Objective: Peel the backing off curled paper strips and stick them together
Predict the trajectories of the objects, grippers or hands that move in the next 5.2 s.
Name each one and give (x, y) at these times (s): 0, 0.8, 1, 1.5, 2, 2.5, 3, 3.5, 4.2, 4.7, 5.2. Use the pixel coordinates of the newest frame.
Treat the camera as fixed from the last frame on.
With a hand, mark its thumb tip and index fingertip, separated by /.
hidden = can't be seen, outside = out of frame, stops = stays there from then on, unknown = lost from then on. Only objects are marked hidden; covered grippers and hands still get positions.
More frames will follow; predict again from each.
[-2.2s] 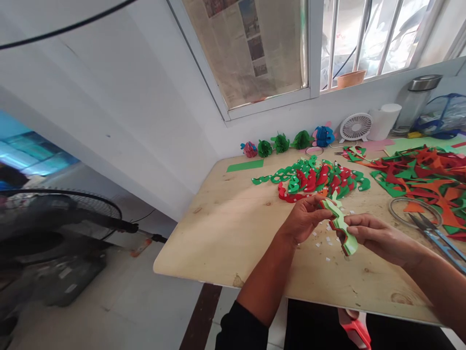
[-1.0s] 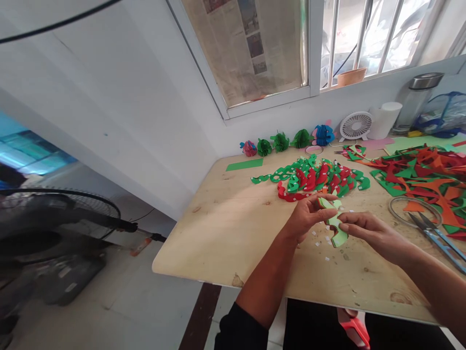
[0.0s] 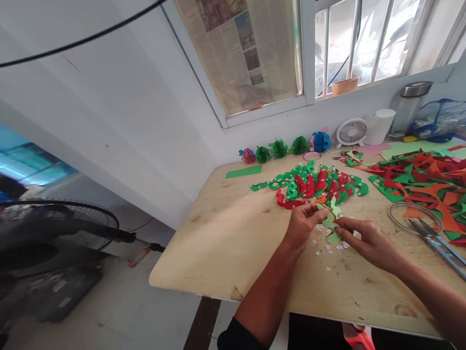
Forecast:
light green wavy paper strip stack: (331, 219) (331, 221) (331, 221) (331, 222) (331, 222) (332, 218) (333, 218) (332, 217) (335, 215) (333, 213) (340, 204)
left hand: (332, 210)/(331, 214) (324, 205)/(327, 210) (323, 205)/(327, 210) (321, 205)/(326, 209) (321, 205)/(326, 208) (331, 213)/(330, 213) (339, 221)/(331, 216) (340, 220)/(332, 219) (341, 216)/(333, 217) (332, 213)/(326, 210) (342, 221)/(336, 215)
right hand: (335, 231)/(333, 236) (333, 232)/(334, 239) (333, 232)/(334, 240) (335, 231)/(334, 239) (336, 229)/(337, 240) (338, 226)/(340, 236) (338, 225)/(338, 236) (335, 226)/(334, 233) (337, 221)/(339, 233) (335, 222)/(340, 235) (344, 214)/(345, 225)

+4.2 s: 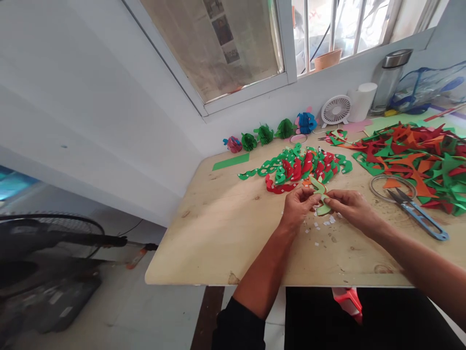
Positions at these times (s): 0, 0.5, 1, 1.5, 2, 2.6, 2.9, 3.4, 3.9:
light green wavy paper strip stack: (320, 194) (318, 193) (325, 183) (326, 183) (330, 180) stops
left hand: (325, 195)/(319, 196) (317, 192)/(312, 191) (326, 199)/(321, 194) (331, 204)/(326, 193) (334, 206)/(328, 192) (328, 199)/(321, 199) (329, 199)/(324, 195) (332, 204)/(326, 195) (326, 200)/(323, 194)
right hand: (322, 200)/(325, 211) (320, 201)/(326, 212) (328, 192)/(330, 203) (330, 192)/(331, 201) (329, 196)/(329, 201) (327, 199)/(326, 203) (328, 196)/(327, 202) stops

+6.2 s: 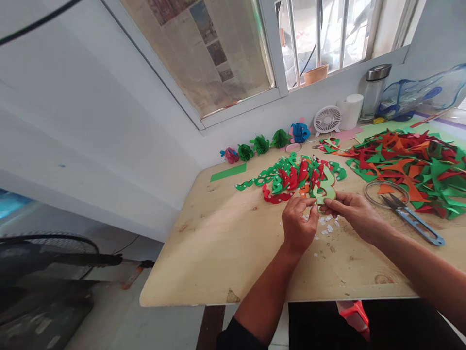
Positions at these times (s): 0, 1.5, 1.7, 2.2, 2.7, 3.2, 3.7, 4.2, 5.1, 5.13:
light green wavy paper strip stack: (325, 187) (330, 183) (330, 184) (332, 185) (333, 185) (326, 188) (315, 195) (313, 200) stops
left hand: (315, 208)/(318, 203) (323, 211)/(326, 198) (322, 211)/(323, 198) (321, 210)/(323, 197) (328, 215)/(330, 200) (312, 206)/(316, 196) (315, 206)/(316, 198) (310, 201)/(306, 200) (316, 206)/(318, 203) (316, 206)/(319, 203)
right hand: (323, 201)/(321, 206) (325, 197)/(323, 203) (325, 196)/(322, 202) (326, 196)/(323, 201) (327, 195)/(325, 201) (322, 201)/(319, 205) (313, 214)/(318, 221) (313, 218)/(318, 225) (316, 209)/(323, 221) (316, 209)/(323, 220)

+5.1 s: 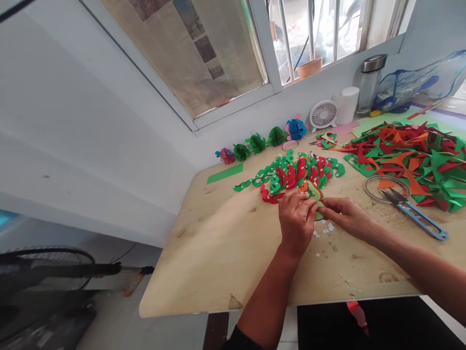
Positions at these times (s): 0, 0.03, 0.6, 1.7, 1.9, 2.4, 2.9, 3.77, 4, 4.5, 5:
light green wavy paper strip stack: (315, 198) (315, 198) (317, 199) (317, 200) (316, 200) (315, 199) (316, 199) (313, 206) stops
left hand: (316, 205)/(319, 202) (316, 205)/(319, 202) (317, 207)/(321, 207) (312, 204)/(316, 205) (318, 206)/(316, 206) (313, 205)/(314, 208) (309, 203)/(309, 207) (303, 196)/(301, 191) (303, 197)/(299, 192) (308, 200)/(302, 194) (310, 200)/(304, 194)
right hand: (316, 209)/(325, 220) (316, 209)/(324, 220) (319, 210)/(327, 220) (318, 211)/(329, 221) (319, 209)/(325, 220) (318, 211)/(329, 220) (317, 210)/(322, 220) (315, 217)/(319, 228) (313, 221)/(322, 231) (313, 219)/(321, 229) (313, 216)/(322, 227)

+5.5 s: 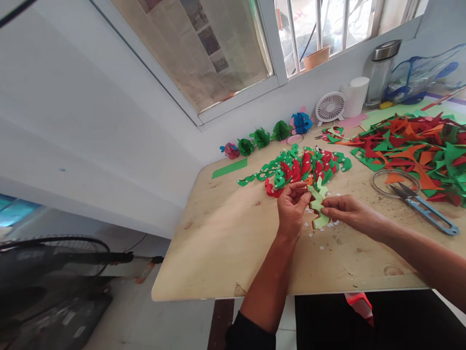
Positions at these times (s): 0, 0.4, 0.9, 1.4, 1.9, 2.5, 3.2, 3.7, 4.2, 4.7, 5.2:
light green wavy paper strip stack: (318, 202) (318, 202) (318, 204) (325, 206) (323, 207) (327, 209) (327, 206) (327, 206) (327, 206) (327, 204) (329, 200)
left hand: (313, 192)/(307, 187) (313, 192)/(306, 187) (314, 193)/(307, 187) (318, 195)/(314, 190) (317, 194)/(313, 192) (319, 197)/(317, 195) (323, 201)/(327, 200) (322, 201)/(327, 201) (319, 199)/(322, 200) (312, 198)/(312, 195) (312, 197)/(315, 198)
right hand: (318, 210)/(323, 221) (318, 210)/(321, 220) (322, 209)/(320, 213) (322, 202)/(326, 214) (320, 206)/(328, 217) (320, 204)/(325, 214) (324, 203)/(322, 210) (325, 204)/(323, 211) (323, 203)/(325, 212) (326, 199)/(327, 208) (330, 191)/(332, 202)

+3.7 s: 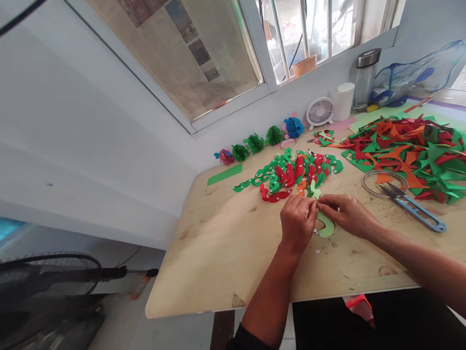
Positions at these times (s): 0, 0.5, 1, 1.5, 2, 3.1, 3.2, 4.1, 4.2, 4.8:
light green wavy paper strip stack: (320, 209) (320, 209) (321, 207) (322, 204) (321, 203) (310, 196) (310, 195) (317, 185) stops
left hand: (315, 205)/(320, 204) (312, 203)/(315, 204) (305, 201)/(306, 199) (305, 201)/(308, 202) (310, 202)/(309, 198) (310, 197)/(309, 200) (309, 196)/(308, 198) (319, 205)/(315, 198) (319, 205)/(316, 198) (314, 204)/(317, 200)
right hand: (318, 207)/(317, 214) (317, 207)/(319, 215) (318, 202)/(320, 211) (322, 194)/(325, 205) (322, 191)/(326, 203) (315, 200)/(314, 204) (314, 206)/(314, 210) (320, 195)/(323, 206) stops

